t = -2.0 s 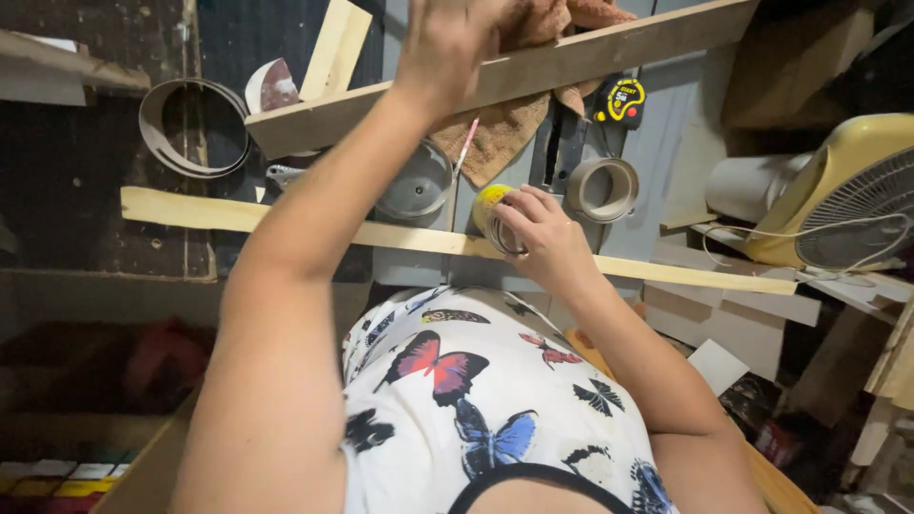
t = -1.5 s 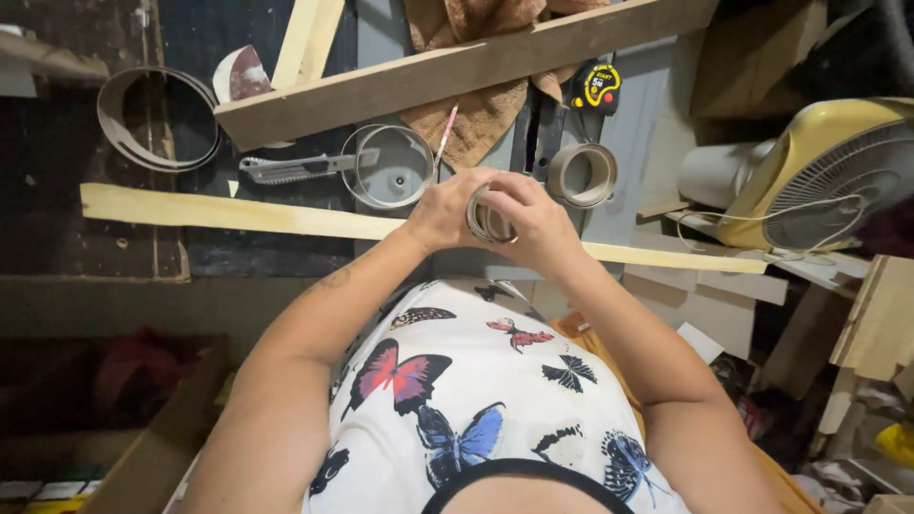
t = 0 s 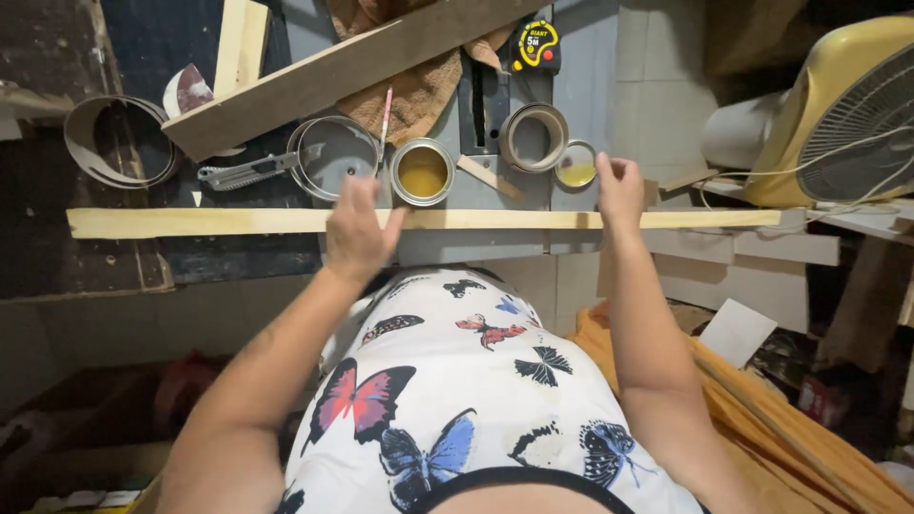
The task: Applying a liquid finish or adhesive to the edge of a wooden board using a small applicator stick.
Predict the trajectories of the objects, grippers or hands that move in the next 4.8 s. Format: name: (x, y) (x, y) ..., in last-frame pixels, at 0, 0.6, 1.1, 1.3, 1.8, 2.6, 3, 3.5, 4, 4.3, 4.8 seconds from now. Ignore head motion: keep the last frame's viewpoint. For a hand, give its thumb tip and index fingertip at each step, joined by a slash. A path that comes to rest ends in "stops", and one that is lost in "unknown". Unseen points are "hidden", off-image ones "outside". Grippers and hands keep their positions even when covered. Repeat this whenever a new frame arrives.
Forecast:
small flat applicator stick: (488, 177) (483, 178) (355, 188) (306, 184) (264, 182) (86, 298) (32, 354) (227, 347) (367, 337) (449, 320) (326, 259)
coiled edge banding strip: (334, 158) (334, 158) (334, 158) (343, 166) (329, 170) (261, 292) (250, 334) (409, 287) (465, 258) (460, 316) (393, 267)
left hand: (401, 211)/(381, 187) (510, 181)/(505, 174) (355, 211)/(360, 221) (325, 192)/(309, 199) (287, 189)/(285, 195) (188, 302)/(191, 263) (141, 378)/(151, 346) (292, 349)/(283, 327) (360, 341)/(370, 337) (439, 325)/(445, 324) (340, 276)/(346, 277)
right hand: (598, 152)/(609, 160) (565, 195)/(570, 193) (558, 185)/(557, 194) (446, 240)/(445, 243) (354, 257)/(378, 207) (319, 319)/(323, 269) (383, 334)/(368, 297) (559, 274)/(542, 251) (568, 254)/(565, 233) (462, 317)/(446, 287) (433, 276)/(433, 258)

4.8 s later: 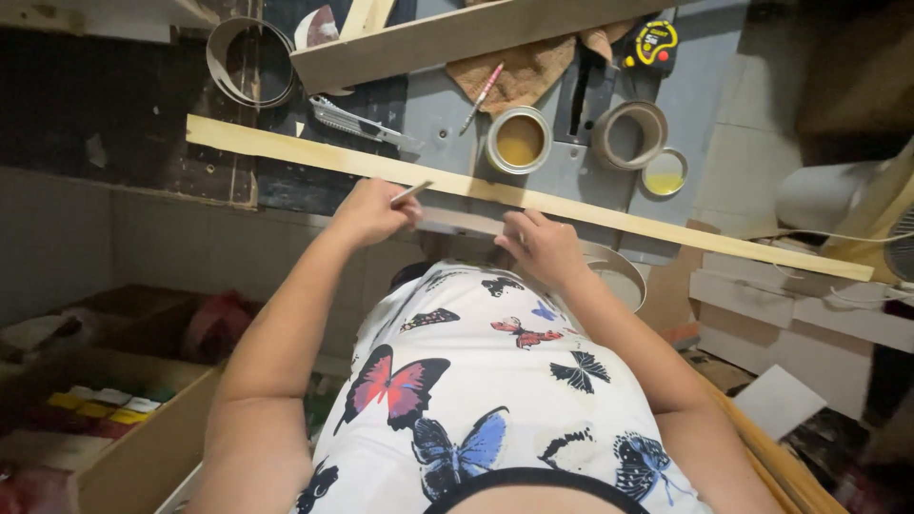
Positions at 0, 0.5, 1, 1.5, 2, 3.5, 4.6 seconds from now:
small flat applicator stick: (410, 193) (432, 162) (409, 153) (501, 144) (515, 145) (509, 125) (416, 204)
coiled edge banding strip: (464, 221) (464, 186) (454, 178) (543, 205) (549, 204) (546, 202) (447, 181)
left hand: (413, 218)/(417, 221) (438, 183)/(438, 186) (436, 178)/(403, 167) (486, 150)/(483, 153) (492, 152)/(496, 154) (519, 159)/(508, 125) (423, 211)/(405, 193)
right hand: (500, 239)/(504, 221) (515, 207)/(497, 189) (490, 215)/(468, 193) (487, 216)/(466, 196) (480, 215)/(467, 204) (479, 232)/(464, 196) (468, 232)/(451, 191)

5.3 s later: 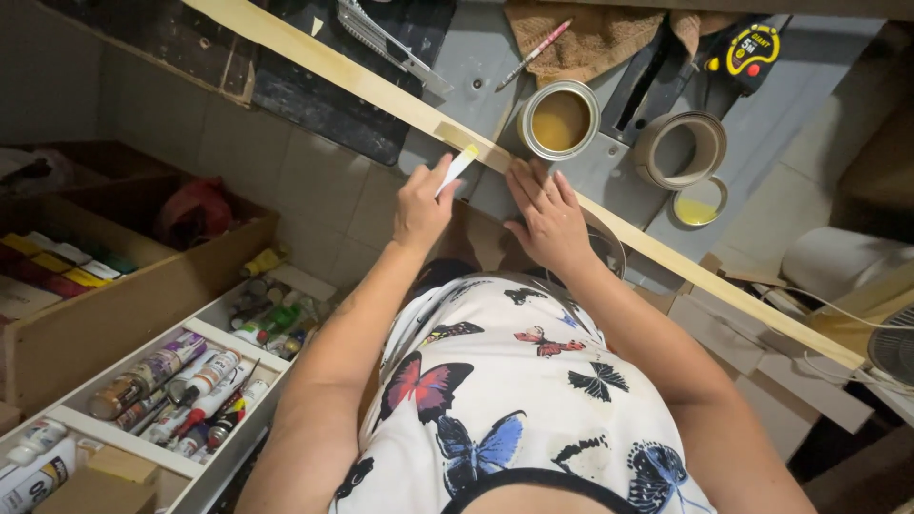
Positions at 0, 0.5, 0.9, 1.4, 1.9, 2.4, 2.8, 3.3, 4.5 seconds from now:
small flat applicator stick: (457, 168) (466, 172) (465, 168) (487, 186) (430, 142) (482, 176) (429, 151) (495, 183) (495, 188)
coiled edge banding strip: (493, 157) (497, 158) (517, 169) (525, 174) (517, 168) (522, 171) (518, 169) (531, 177) (542, 186)
left hand: (459, 183)/(448, 156) (463, 185)/(459, 162) (463, 182)/(457, 159) (486, 198)/(480, 178) (437, 152)/(425, 143) (480, 192)/(473, 190) (437, 162)/(424, 152) (495, 201)/(480, 202) (492, 199)/(489, 199)
right hand: (506, 226)/(507, 175) (506, 226)/(507, 175) (534, 241)/(538, 193) (532, 240)/(538, 191) (532, 241)/(538, 191) (532, 243)/(538, 192) (532, 242)/(537, 193) (546, 251)/(551, 203) (551, 259)/(563, 213)

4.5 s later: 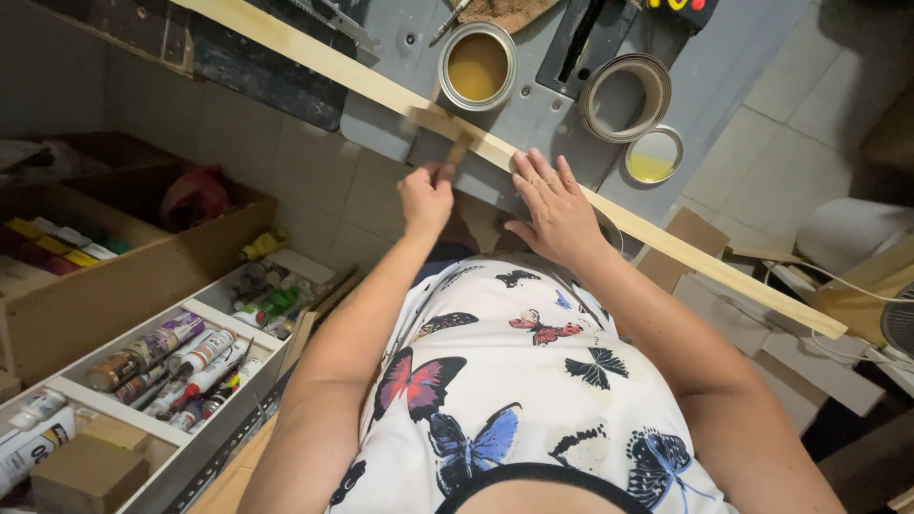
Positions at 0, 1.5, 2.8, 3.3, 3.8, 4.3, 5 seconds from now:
small flat applicator stick: (453, 157) (398, 135) (415, 200) outside outside (179, 184) (211, 145)
coiled edge banding strip: (491, 150) (479, 143) (459, 148) (405, 143) (348, 110) (316, 53) (349, 71)
left hand: (449, 168)/(448, 168) (410, 141)/(399, 146) (427, 216)/(433, 176) outside outside (204, 183)/(162, 142) (229, 148)/(181, 117)
right hand: (504, 227)/(514, 177) (516, 199)/(505, 176) (501, 179)/(479, 155) (441, 161)/(422, 142) (385, 133)/(373, 127) (383, 115)/(388, 119) (387, 114)/(384, 104)

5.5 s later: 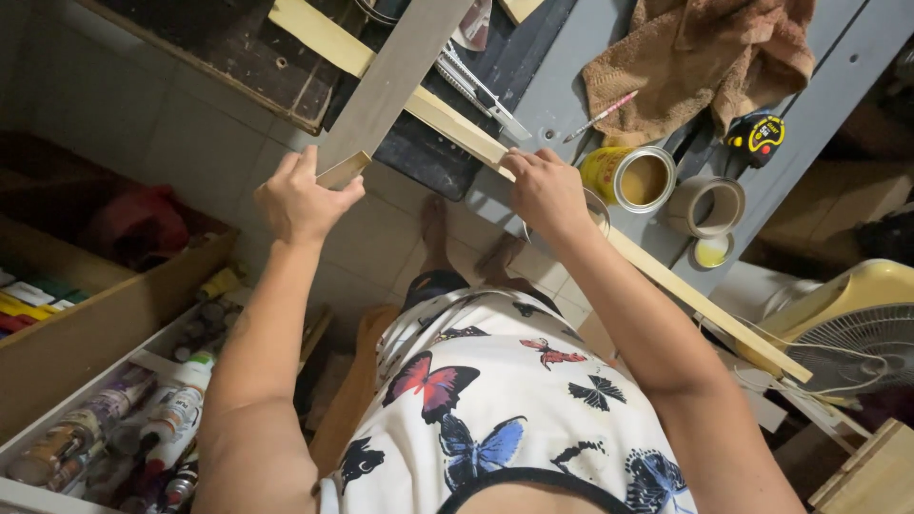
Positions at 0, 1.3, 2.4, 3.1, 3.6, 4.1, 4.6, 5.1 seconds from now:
small flat applicator stick: (343, 170) (446, 199) (546, 217) (541, 212) (547, 224) (549, 234) (608, 183) (617, 182)
coiled edge banding strip: (478, 144) (490, 152) (557, 201) (584, 220) (577, 218) (561, 209) (567, 212) (574, 218)
gray-brown wooden board: (414, 50) (411, 85) stops
left hand: (360, 178)/(313, 148) (442, 188)/(439, 174) (520, 208)/(542, 196) (526, 205)/(537, 195) (522, 227)/(535, 212) (521, 229)/(543, 212) (593, 193)/(584, 183) (604, 184)/(601, 189)
right hand: (518, 180)/(508, 170) (537, 201)/(524, 181) (585, 249)/(588, 235) (652, 282)/(636, 264) (654, 307)/(629, 259) (607, 264)/(597, 233) (612, 266)/(598, 236) (602, 262)/(594, 236)

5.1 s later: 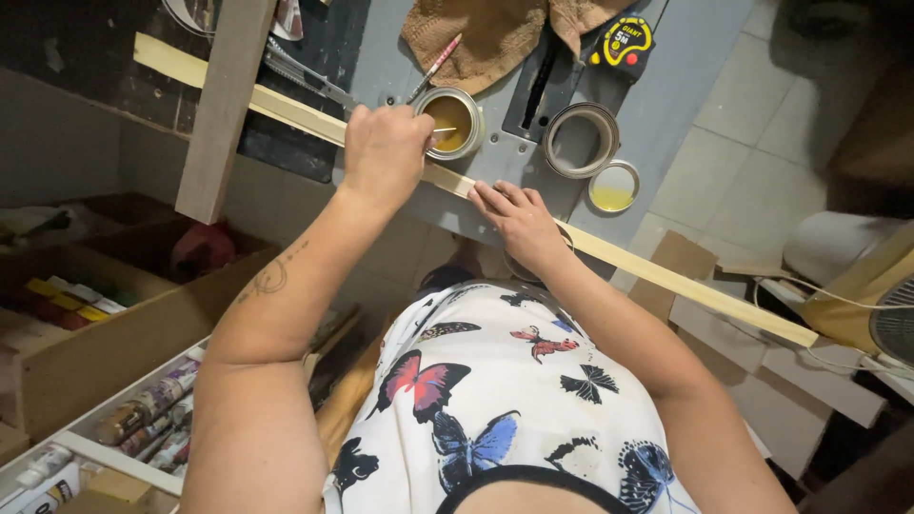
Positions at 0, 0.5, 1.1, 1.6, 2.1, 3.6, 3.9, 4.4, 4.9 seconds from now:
small flat applicator stick: (441, 131) (422, 133) (396, 114) (343, 93) (354, 163) (409, 174) (468, 203) (489, 213) (521, 224)
coiled edge banding strip: (448, 180) (444, 178) (440, 178) (435, 174) (424, 169) (448, 178) (456, 182) (467, 187) (473, 188)
left hand: (429, 137)/(422, 142) (413, 144)/(420, 142) (386, 127)/(400, 132) (306, 144)/(352, 105) (357, 181)/(353, 173) (397, 196)/(403, 193) (459, 219)/(459, 212) (481, 225)/(481, 228) (513, 239)/(509, 229)
right hand: (496, 222)/(472, 194) (500, 223)/(474, 196) (502, 223)/(474, 196) (511, 221)/(475, 194) (509, 224)/(476, 195) (556, 241)/(510, 212) (590, 252)/(557, 226) (609, 261)/(594, 243) (612, 264)/(590, 244)

